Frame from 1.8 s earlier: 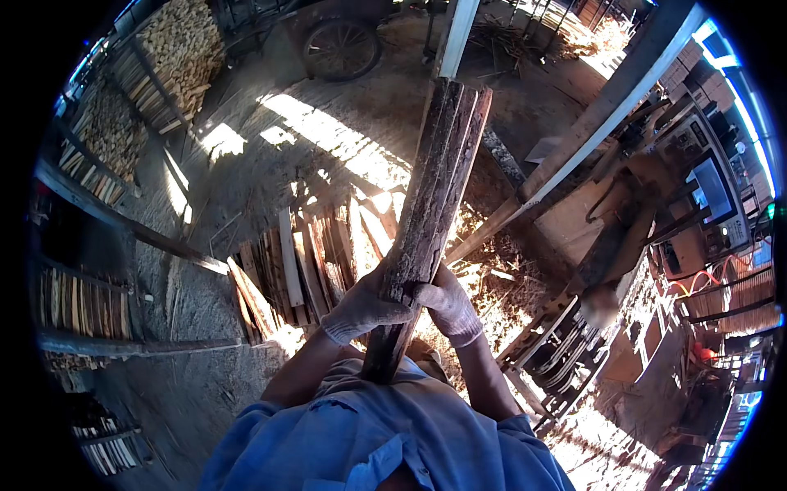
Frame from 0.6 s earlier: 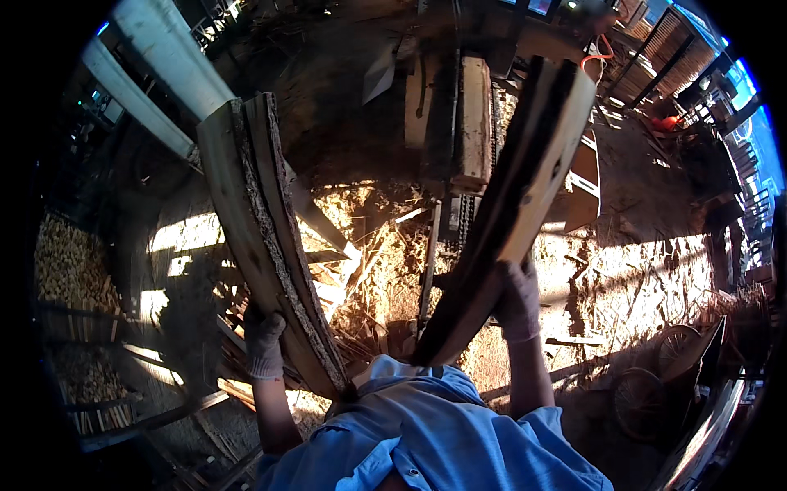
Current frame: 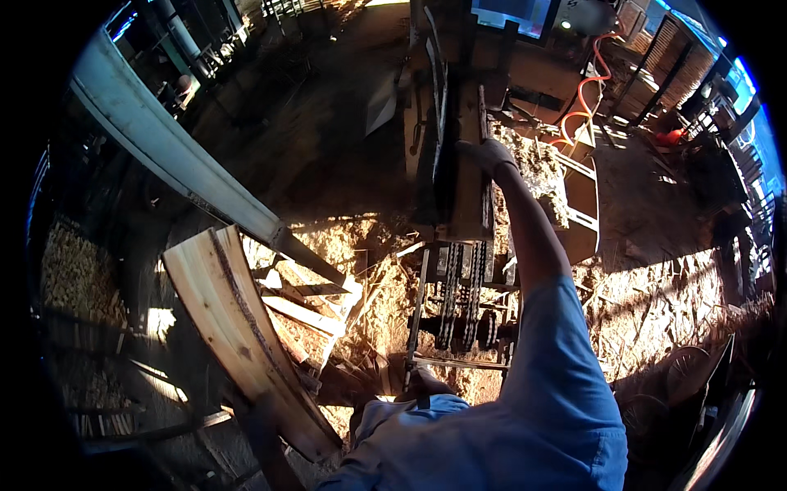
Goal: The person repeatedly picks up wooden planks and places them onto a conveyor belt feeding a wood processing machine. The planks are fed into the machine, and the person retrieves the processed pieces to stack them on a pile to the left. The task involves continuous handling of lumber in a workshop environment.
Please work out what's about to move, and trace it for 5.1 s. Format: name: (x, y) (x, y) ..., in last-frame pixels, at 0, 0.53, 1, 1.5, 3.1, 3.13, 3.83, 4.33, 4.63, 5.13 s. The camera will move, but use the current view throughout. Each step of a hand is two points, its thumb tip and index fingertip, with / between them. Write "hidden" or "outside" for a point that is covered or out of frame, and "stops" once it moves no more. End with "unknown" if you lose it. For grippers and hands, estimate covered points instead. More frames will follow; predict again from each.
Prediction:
bundle of dark-edged planks: (469, 160) (447, 161) (447, 161) (447, 161) hidden hidden hidden hidden hidden hidden
bundle of wide bark-edged planks: (243, 338) (299, 298) (476, 185) (460, 184) (470, 127) (483, 132) hidden hidden hidden hidden
narrow wooden slat: hidden hidden hidden hidden hidden hidden (268, 336) (268, 336) (274, 337) (282, 356)
left hand: (261, 392)/(236, 375) (310, 362)/(290, 336) (457, 280)/(441, 245) (427, 306)/(418, 253) (339, 409)/(332, 400) (340, 412)/(331, 402) (326, 419)/(324, 417) (307, 367)/(301, 370) (301, 346)/(302, 349) (346, 407)/(342, 398)
right hand: (461, 144)/(480, 151) (455, 170)/(487, 149) (452, 285)/(436, 274) (422, 283)/(414, 258) (475, 153)/(492, 141) (479, 159)/(498, 145) (346, 369)/(352, 355) (331, 366)/(343, 358) (310, 354)/(318, 353) (324, 384)/(331, 380)

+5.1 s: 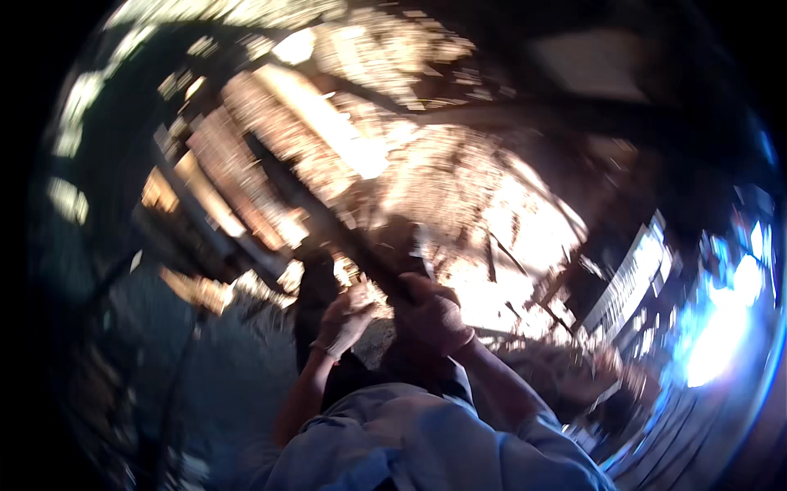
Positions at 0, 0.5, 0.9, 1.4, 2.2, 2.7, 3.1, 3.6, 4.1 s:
narrow wooden slat: (330, 223) (584, 329) (674, 253) (678, 257) (460, 219) stops
bundle of rough planks: hidden hidden hidden (288, 153) (317, 164) (282, 169) (278, 162) (295, 198) (309, 225)
bundle of pale bark-edged planks: hidden hidden hidden (265, 172) (277, 176) (262, 177) (260, 184) (279, 208) (288, 234)
left hand: (371, 308)/(367, 291) (330, 286)/(318, 275) (361, 303)/(348, 288) (352, 321)/(337, 312) (318, 183)/(285, 179) (285, 205)/(289, 199) (285, 214)/(290, 212) (318, 259)/(318, 252) (346, 285)/(331, 266)
right hand: (394, 295)/(400, 287) (552, 422)/(559, 419) (649, 295)/(650, 290) (652, 326)/(658, 318) (346, 168)/(342, 173) (306, 209)/(314, 200) (307, 209)/(314, 193) (321, 227)/(323, 232) (343, 258)/(332, 248)

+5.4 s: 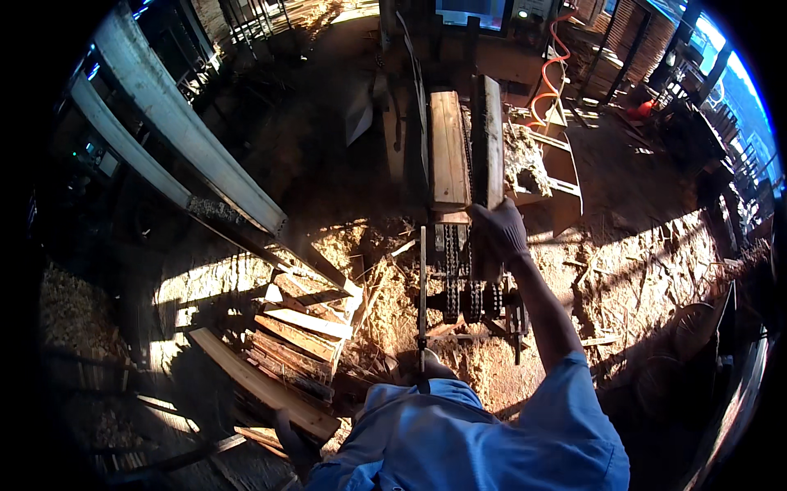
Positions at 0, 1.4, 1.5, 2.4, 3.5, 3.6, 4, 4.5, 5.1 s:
narrow wooden slat: (434, 327) (434, 327) (434, 327) (434, 327) (434, 327) (434, 327) (434, 327) (452, 327) (388, 415)
bundle of rough planks: (488, 166) (435, 155) (435, 155) hidden hidden hidden hidden hidden hidden
bundle of pale bark-edged planks: (264, 383) (343, 223) (395, 212) (451, 201) hidden hidden hidden hidden hidden
left hand: (279, 404)/(284, 398) (376, 366)/(332, 338) (414, 358)/(367, 314) (386, 403)/(370, 386) (391, 432)/(378, 419) (397, 440)/(383, 431) (431, 455)/(410, 450) (416, 454)/(398, 451) (429, 451)/(415, 451)
right hand: (471, 210)/(483, 212) (343, 339)/(352, 299) (378, 306)/(397, 269) (432, 133)/(437, 144) (502, 255)/(503, 234) (486, 369)/(483, 354) (441, 370)/(445, 354) (447, 337)/(441, 327) (410, 423)/(409, 416)

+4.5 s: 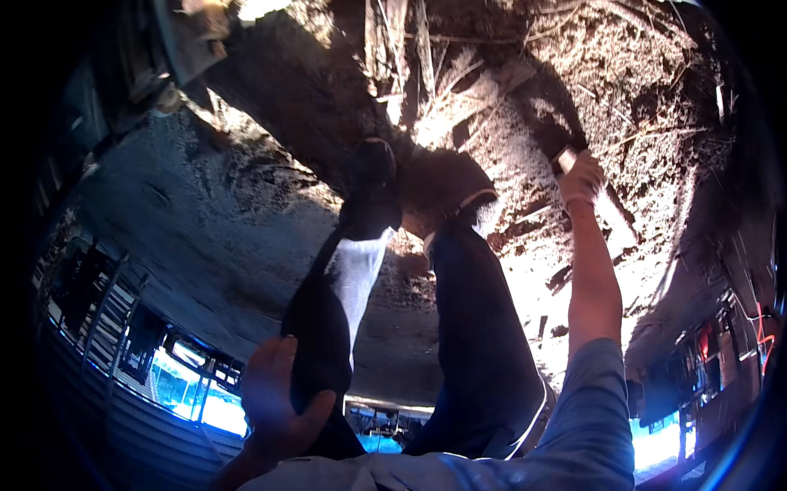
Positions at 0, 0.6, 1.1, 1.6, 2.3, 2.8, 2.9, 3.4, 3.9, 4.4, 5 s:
narrow wooden slat: (596, 199) (416, 448) hidden (711, 425) hidden hidden hidden hidden hidden hidden hidden
left hand: (325, 394)/(292, 343) (344, 346)/(321, 315) (280, 351)/(265, 311) (271, 344)/(258, 293) (230, 348)/(224, 318) (145, 224)/(149, 164) (155, 134)/(161, 87) outside outside/(169, 12) unknown
right hand: (566, 176)/(582, 160) (401, 390)/(419, 384) outside (695, 440)/(694, 435) unknown

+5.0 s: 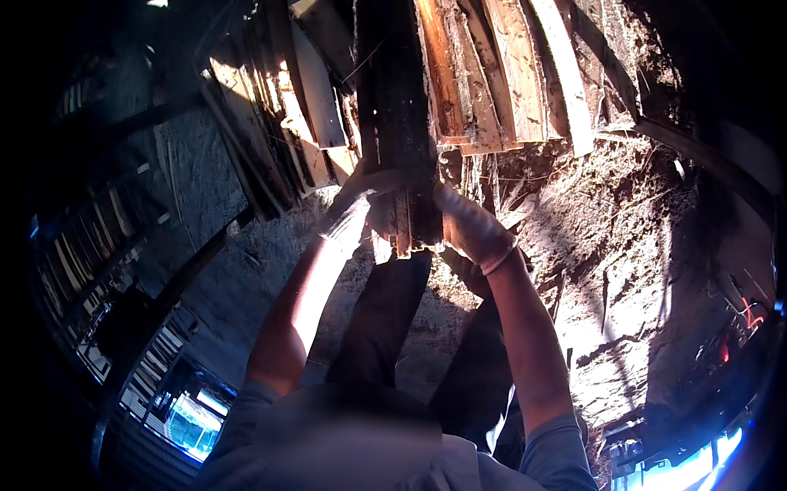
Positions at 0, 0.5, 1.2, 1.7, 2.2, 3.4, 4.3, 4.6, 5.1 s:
thick bundle of planks: (418, 123) (436, 124) (414, 166) (534, 319) outside hidden hidden hidden hidden
bundle of bark-covered planks: (384, 129) (369, 133) (364, 155) (395, 222) (421, 268) (574, 380) outside hidden outside
left hand: (406, 187)/(411, 171) (374, 178)/(376, 168) (363, 192)/(379, 180) (361, 276)/(390, 282) (402, 298)/(437, 301) (502, 472)/(523, 448) outside outside outside
right hand: (436, 184)/(401, 178) (426, 198)/(429, 190) (426, 200)/(409, 193) (498, 349)/(489, 334) outside unknown

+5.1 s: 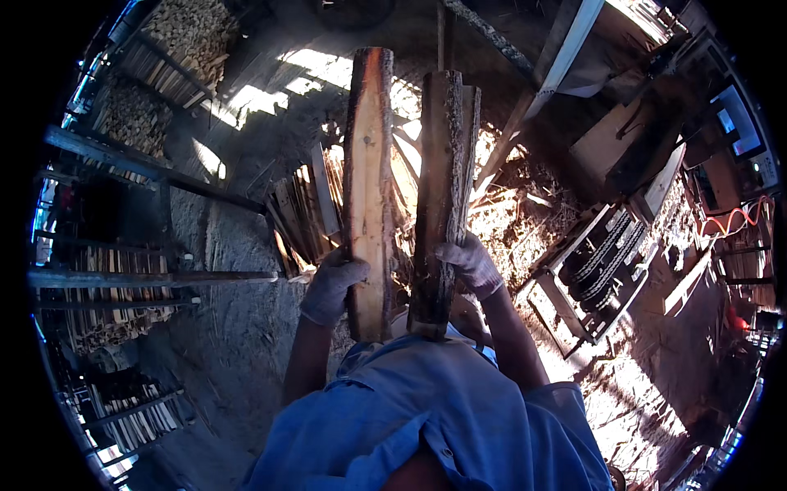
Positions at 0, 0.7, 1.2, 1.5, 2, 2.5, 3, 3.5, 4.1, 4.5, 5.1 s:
bundle of bark-covered planks: (443, 203) (446, 208) (551, 222) (649, 239) (656, 176) (657, 174) (657, 174) hidden hidden hidden hidden
reddish-edged plank: (369, 194) (414, 205) (428, 177) (403, 185) (367, 212) (575, 161) (696, 260) (695, 259) hidden hidden hidden
left hand: (367, 264)/(374, 251) (422, 242)/(405, 207) (415, 231)/(408, 213) (391, 235)/(381, 212) (356, 261)/(347, 248) (532, 246)/(523, 207) (544, 268)/(542, 250) (371, 316)/(372, 320) (347, 262)/(336, 262) (344, 220)/(324, 215) (347, 223)/(332, 208)
right hand: (436, 251)/(434, 237) (447, 238)/(433, 219) (518, 291)/(520, 267) (639, 257)/(635, 254) (653, 163)/(653, 173) (627, 260)/(621, 229) (670, 274)/(671, 275) (689, 250)/(697, 250) (387, 275)/(400, 255) (343, 260)/(362, 230) (360, 245)/(376, 223)

